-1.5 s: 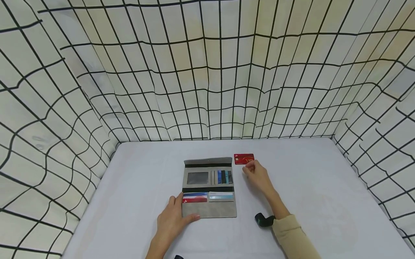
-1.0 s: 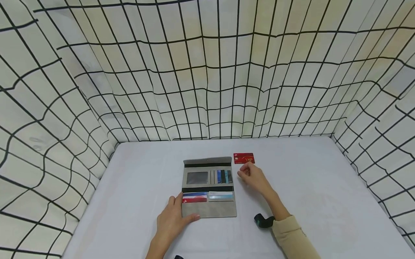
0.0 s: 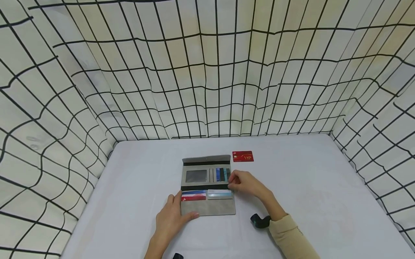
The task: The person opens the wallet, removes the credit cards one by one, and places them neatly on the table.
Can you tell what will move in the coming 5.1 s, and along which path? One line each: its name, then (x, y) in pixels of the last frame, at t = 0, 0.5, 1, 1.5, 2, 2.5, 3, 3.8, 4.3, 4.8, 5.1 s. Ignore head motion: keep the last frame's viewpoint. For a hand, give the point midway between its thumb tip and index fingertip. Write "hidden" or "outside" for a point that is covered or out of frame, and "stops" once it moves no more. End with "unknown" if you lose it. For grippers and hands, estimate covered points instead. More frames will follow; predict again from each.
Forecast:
right hand: (221, 184) (219, 191) (219, 192) (218, 192) (217, 193) (217, 193) (217, 191) (216, 188) stops

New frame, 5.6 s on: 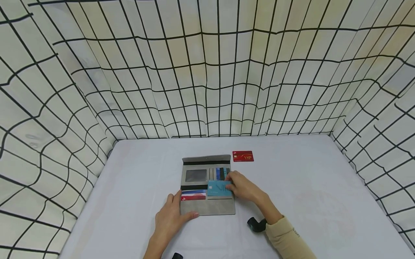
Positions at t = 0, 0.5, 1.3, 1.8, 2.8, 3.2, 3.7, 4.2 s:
teal VIP card: (220, 189) (220, 188) (225, 182) (231, 176) (243, 170) (245, 169) stops
right hand: (218, 184) (218, 185) (223, 181) (229, 174) (240, 169) (243, 167) (244, 166) (245, 165)

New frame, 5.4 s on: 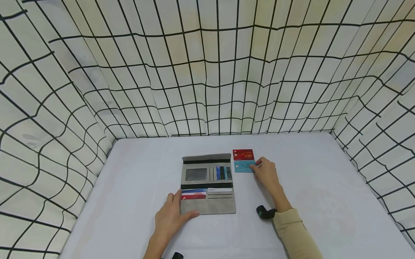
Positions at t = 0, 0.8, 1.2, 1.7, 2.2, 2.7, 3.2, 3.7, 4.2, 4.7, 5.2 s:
right hand: (245, 165) (245, 166) (245, 165) (243, 166) (237, 168) (230, 172) (225, 177) (220, 184) (218, 187) stops

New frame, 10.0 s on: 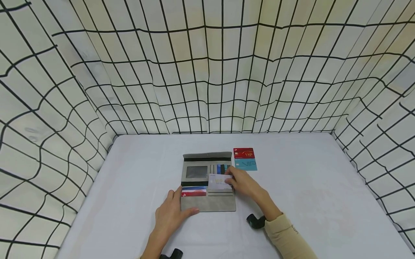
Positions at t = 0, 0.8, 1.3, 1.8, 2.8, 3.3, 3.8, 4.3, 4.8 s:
white patterned card: (220, 182) (221, 180) (222, 178) (227, 179) (243, 177) (247, 177) stops
right hand: (217, 179) (220, 179) (221, 177) (226, 180) (242, 177) (247, 176) stops

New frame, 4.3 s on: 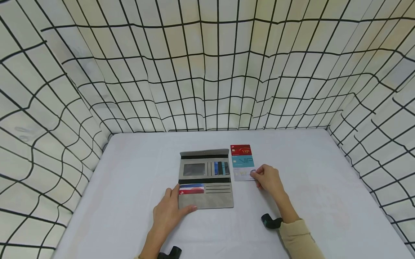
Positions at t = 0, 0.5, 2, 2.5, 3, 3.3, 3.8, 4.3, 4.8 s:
right hand: (245, 174) (246, 174) (245, 173) (238, 172) (230, 174) (225, 176) (217, 179) (207, 183) (198, 186)

